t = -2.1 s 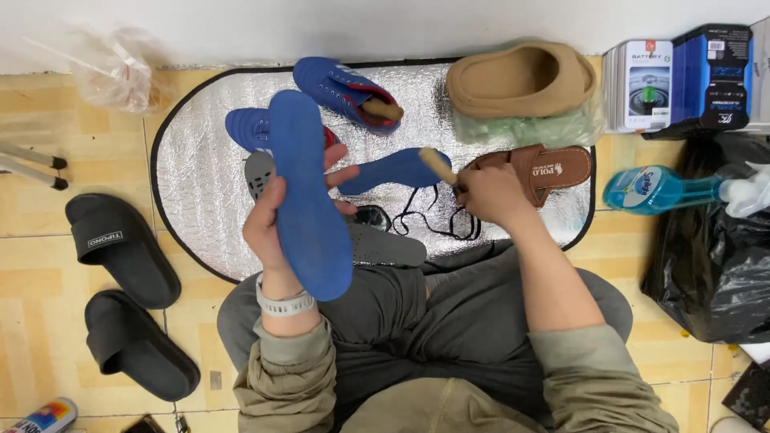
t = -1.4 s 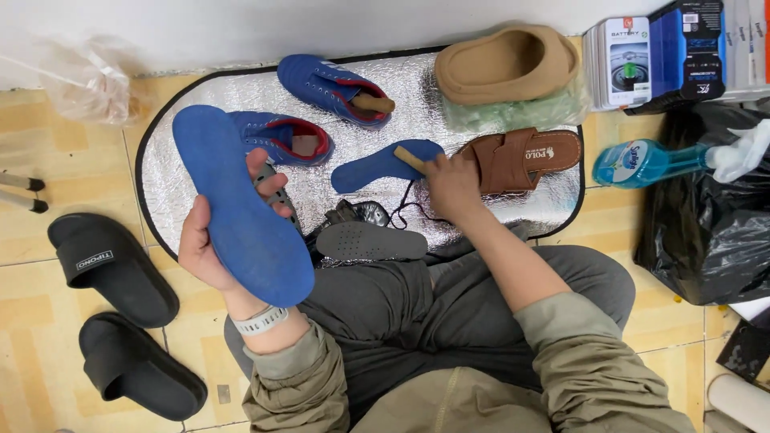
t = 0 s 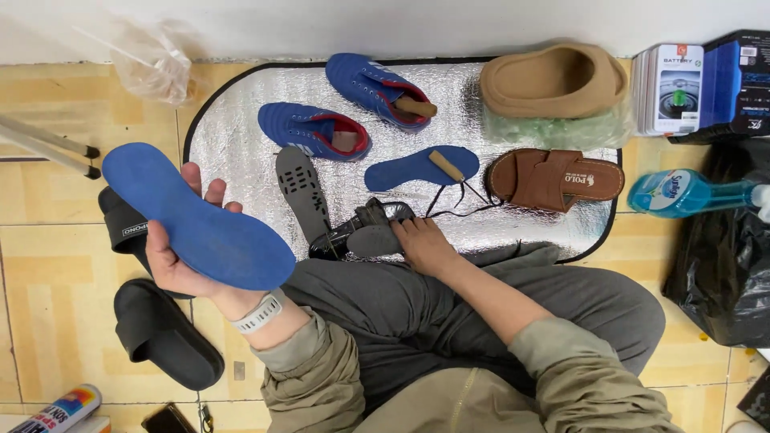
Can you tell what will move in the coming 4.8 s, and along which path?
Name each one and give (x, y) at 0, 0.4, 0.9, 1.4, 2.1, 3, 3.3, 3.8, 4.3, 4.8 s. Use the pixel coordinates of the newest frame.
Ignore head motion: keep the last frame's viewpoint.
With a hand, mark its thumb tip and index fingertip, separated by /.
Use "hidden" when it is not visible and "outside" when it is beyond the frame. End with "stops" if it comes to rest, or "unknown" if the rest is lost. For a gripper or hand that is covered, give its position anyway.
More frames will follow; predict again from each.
blue insole: (196, 225) (199, 222) (214, 215) (263, 197) (271, 192) (272, 191) (273, 188) (277, 190) (265, 191) (281, 188)
gray perforated insole: (387, 239) (415, 210) (434, 218) stops
awl with brown wooden handle: (416, 107) (416, 107) (466, 112) (455, 163) (455, 119) stops
dark red sandpaper strip: hidden hidden hidden hidden hidden (436, 141) (454, 151) stops
blue sneaker with red lining: (379, 91) (379, 91) (379, 91) (379, 91) (379, 91) (379, 91) (373, 96) (379, 96) (378, 93) (378, 75)
left hand: (146, 226)/(169, 174) (148, 219)/(174, 174) (168, 212)/(193, 169) (228, 187)/(248, 146) (239, 180)/(254, 145) (237, 178)/(252, 143) (242, 175)/(254, 140) (230, 179)/(269, 131) (230, 189)/(249, 134) (247, 184)/(263, 136)
right hand: (409, 252)/(395, 223) (408, 199)/(414, 170) (475, 127)/(474, 105) (447, 138)/(451, 121) (388, 125)/(400, 121) (438, 112)/(437, 104) (411, 104)/(406, 106) (415, 109)/(416, 110) (401, 97)/(410, 94) (412, 92)/(411, 87)

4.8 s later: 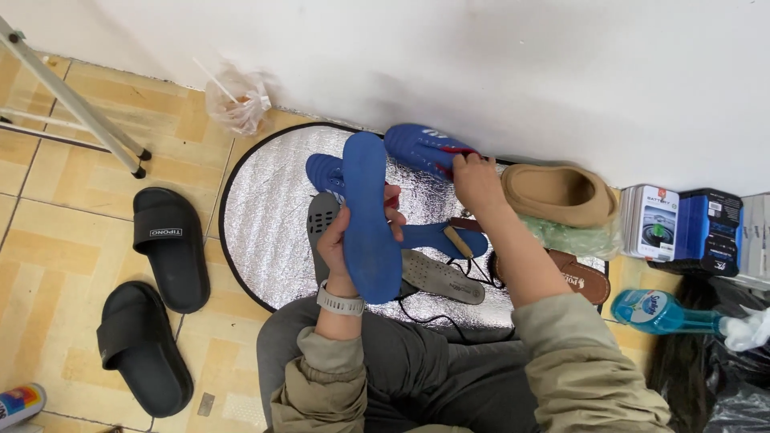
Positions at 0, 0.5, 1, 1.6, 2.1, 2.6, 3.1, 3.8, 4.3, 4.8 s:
blue insole: (369, 219) (370, 221) (369, 217) (384, 227) (444, 273) (452, 285) (456, 285) (452, 280) (452, 276) (454, 273)
blue and white toothbrush: hidden (474, 144) (481, 182) (509, 173) (516, 264) (548, 266) (545, 247) (521, 255) (548, 226) (515, 243)
blue sneaker with red lining: (431, 152) (438, 181) (441, 167) stops
left hand: (345, 209)/(367, 176) (346, 209)/(365, 175) (344, 205)/(364, 172) (353, 202)/(397, 192) (438, 240)/(475, 235) (449, 248)/(478, 241) (456, 249)/(486, 245) (454, 242)/(478, 227) (452, 237)/(473, 221) (453, 237)/(480, 218)
right hand: (462, 171)/(462, 167) (480, 134)/(480, 138) (493, 168)/(494, 168) (512, 187)/(518, 183) (539, 291)/(520, 283) (558, 276)/(550, 270) (551, 255)/(549, 249) (526, 268)/(524, 258) (547, 250)/(547, 242) (520, 257)/(519, 248)

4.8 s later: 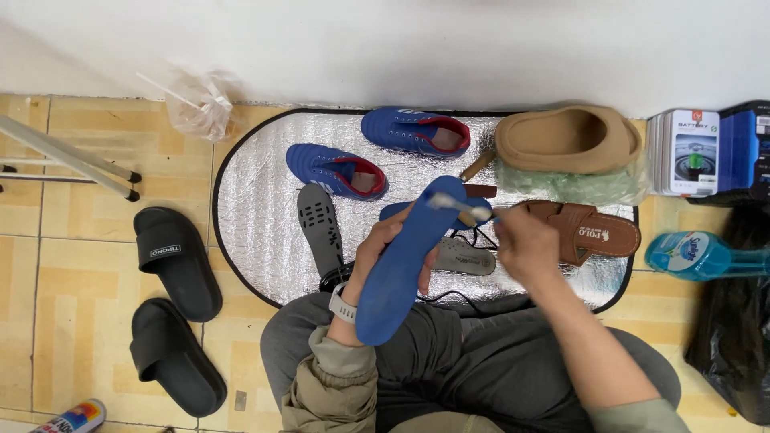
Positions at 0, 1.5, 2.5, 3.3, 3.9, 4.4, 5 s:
blue insole: (407, 257) (369, 211) (354, 206) (390, 252) (429, 249) (432, 255) (442, 266)
dark red sandpaper strip: (479, 190) (479, 190) (479, 190) (496, 182) (486, 227) (448, 276) (450, 281)
blue and white toothbrush: (479, 213) (426, 252) (449, 230) (422, 233) stops
left hand: (397, 219)/(433, 192) (321, 203)/(369, 176) (312, 193)/(342, 168) (380, 204)/(430, 216) (431, 274)/(439, 219) (440, 280)/(443, 229) (452, 231)/(489, 225)
right hand: (497, 224)/(495, 215) (452, 268)/(446, 257) (457, 236)/(461, 232) (499, 188)/(499, 183) (499, 210)/(487, 224) (436, 295)/(436, 289) (447, 279)/(437, 288)

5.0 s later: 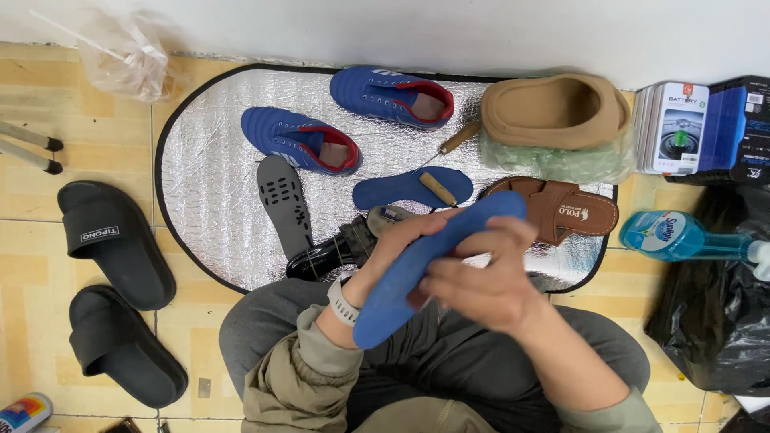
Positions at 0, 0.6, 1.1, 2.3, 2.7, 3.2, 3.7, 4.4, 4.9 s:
blue insole: (423, 261) (431, 268) (433, 271) (439, 262) (449, 269) (448, 269) (457, 265) (469, 260) (471, 267)
dark red sandpaper strip: (433, 283) (455, 252) (456, 247) (470, 230) (479, 222) (468, 224) (448, 271) (504, 220) (513, 225)
left hand: (435, 223)/(476, 214) (443, 221)/(477, 204) (444, 224)/(480, 204) (440, 220)/(485, 196) (449, 225)/(487, 198) (442, 227)/(474, 195) (448, 236)/(484, 205) (438, 262)/(488, 222) (443, 298)/(489, 228)
right hand: (431, 287)/(418, 292) (486, 284)/(451, 261) (468, 284)/(439, 266) (473, 242)/(445, 254) (446, 271)/(450, 251) (456, 262)/(445, 251) (439, 332)/(417, 315) (513, 211)/(509, 222) (518, 254)/(479, 253)

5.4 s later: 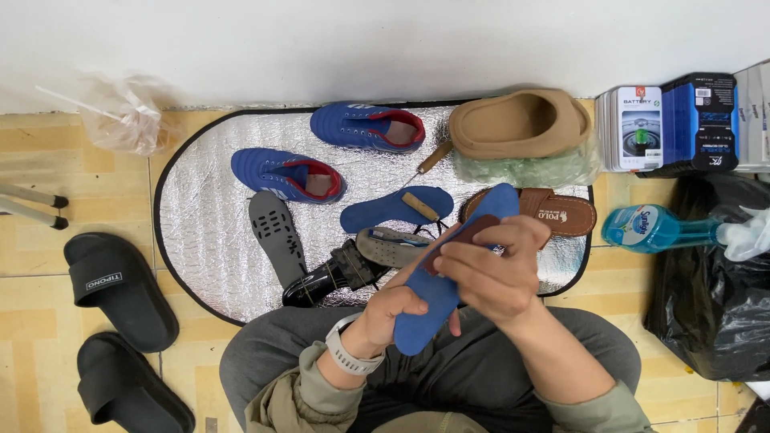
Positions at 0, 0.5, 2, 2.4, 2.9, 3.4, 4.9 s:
blue insole: (443, 272) (442, 272) (446, 282) (443, 288) (438, 285) (445, 278) (445, 270)
dark red sandpaper strip: (463, 241) (483, 245) (492, 207) (496, 207) (484, 220) (457, 262) (449, 267)
left hand: (420, 311)/(450, 228) (414, 312)/(454, 222) (412, 324)/(457, 236) (414, 336)/(457, 241) (414, 336)/(453, 240) (414, 331)/(456, 241) (413, 319)/(456, 233)
right hand: (453, 283)/(433, 269) (478, 293)/(451, 278) (491, 207)/(480, 211) (485, 218)/(482, 217) (474, 250)/(461, 244) (434, 311)/(425, 289) (426, 304)/(418, 289)

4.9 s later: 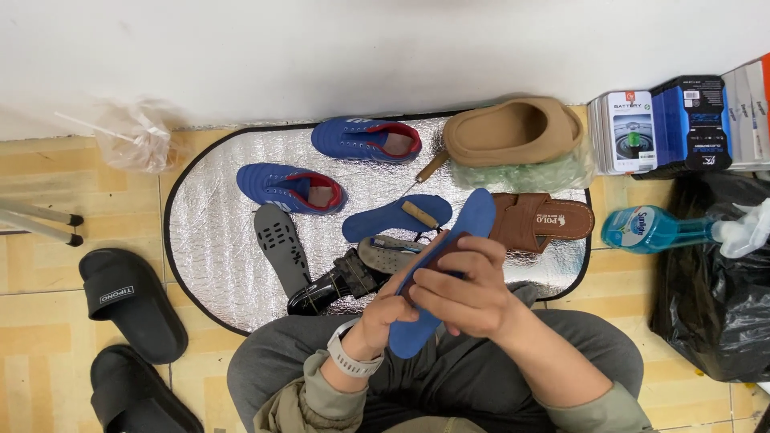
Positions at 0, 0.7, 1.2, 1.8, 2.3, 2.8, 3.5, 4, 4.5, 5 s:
dark red sandpaper strip: (439, 267) (464, 219) (428, 254) (438, 238) (423, 260) (405, 288) (525, 203) (554, 195) (484, 228) (519, 217)
left hand: (407, 319)/(448, 236) (406, 312)/(446, 235) (382, 250)/(435, 222) (374, 257)/(434, 220) (373, 242)/(449, 224) (388, 241)/(452, 233) (370, 248)/(453, 231) (376, 266)/(450, 226) (389, 293)/(457, 239) (392, 302)/(454, 239)
right hand: (418, 304)/(410, 290) (457, 280)/(433, 248) (418, 324)/(405, 289) (441, 280)/(416, 262) (424, 335)/(400, 298) (402, 321)/(377, 314) (531, 199)/(534, 201) (554, 194)/(556, 193) (488, 248)/(464, 252) (535, 209)/(501, 232)

